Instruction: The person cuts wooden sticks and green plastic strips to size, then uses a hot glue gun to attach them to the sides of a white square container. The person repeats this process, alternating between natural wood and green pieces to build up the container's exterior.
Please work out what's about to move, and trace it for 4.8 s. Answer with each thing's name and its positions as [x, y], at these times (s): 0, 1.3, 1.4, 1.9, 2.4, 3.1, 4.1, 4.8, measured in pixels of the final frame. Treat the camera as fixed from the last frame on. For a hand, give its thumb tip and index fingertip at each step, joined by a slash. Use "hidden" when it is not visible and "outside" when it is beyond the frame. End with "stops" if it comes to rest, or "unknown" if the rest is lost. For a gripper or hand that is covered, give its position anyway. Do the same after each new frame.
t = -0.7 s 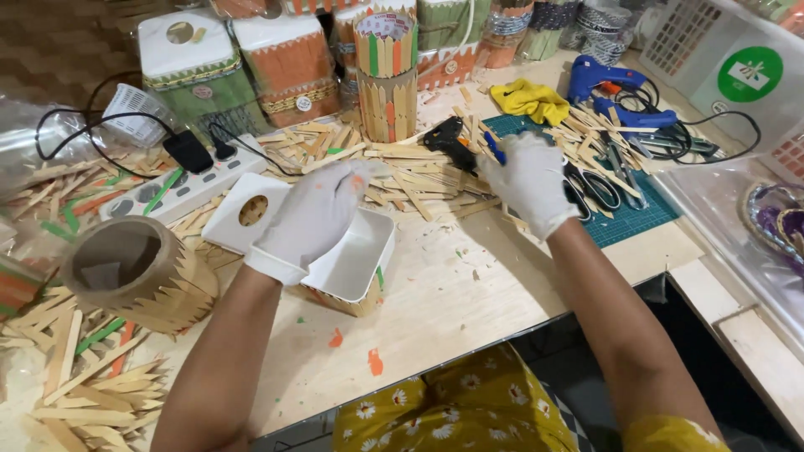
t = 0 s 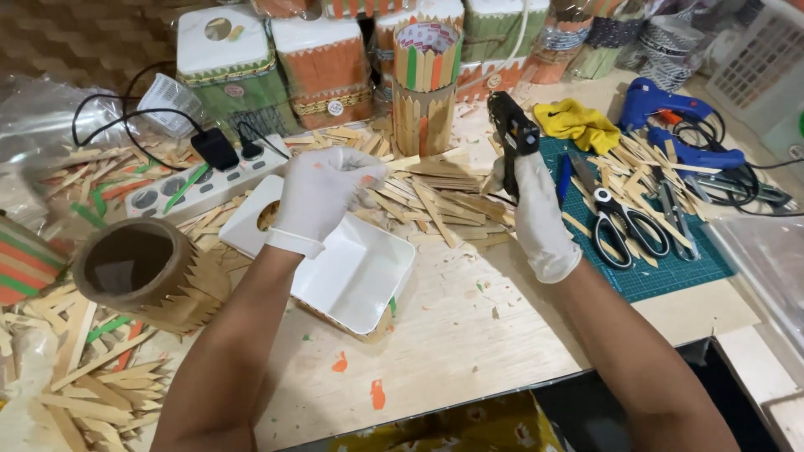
black hot glue gun: [513, 132] [459, 196] [460, 196] [463, 196] [458, 199] [478, 179] [466, 200] [458, 207]
natural wooden stick: [401, 163] [388, 186] [389, 187] [393, 187] [392, 187] [389, 184] [393, 190] [393, 193]
left hand: [380, 174]/[379, 166] [365, 195]/[373, 160] stops
right hand: [514, 161]/[493, 146] [468, 220]/[466, 223] [469, 220]/[466, 224] [468, 222]/[464, 228] [468, 223]/[465, 225] [481, 207]/[476, 194] [479, 221]/[471, 213] [469, 223]/[468, 212]

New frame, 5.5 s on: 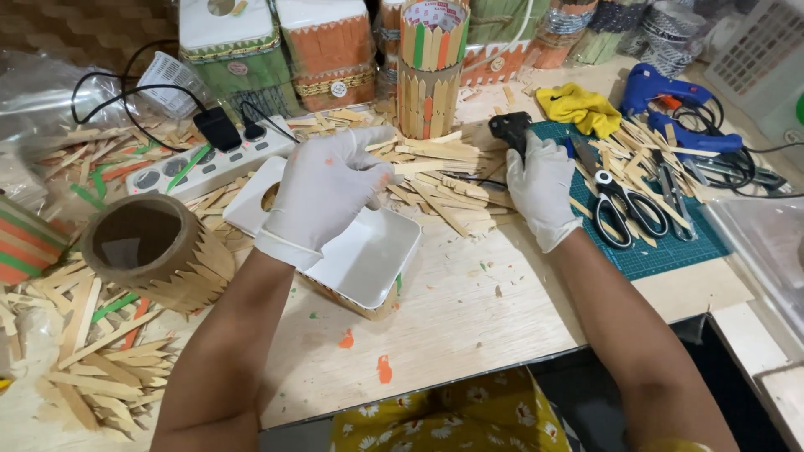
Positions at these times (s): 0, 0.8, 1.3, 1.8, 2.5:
natural wooden stick: [417, 167] [450, 191] [467, 163] [464, 189] [421, 230]
white square container: [364, 261] [364, 261] [355, 243] [404, 210] [405, 213]
left hand: [395, 174]/[388, 139] [420, 208]/[425, 169] [405, 294]/[383, 283] [426, 239]/[418, 225] [420, 251]/[415, 245]
right hand: [512, 151]/[528, 134] [479, 184]/[481, 187] [479, 172]/[487, 165] [475, 195]/[485, 178] [448, 227]/[454, 219]

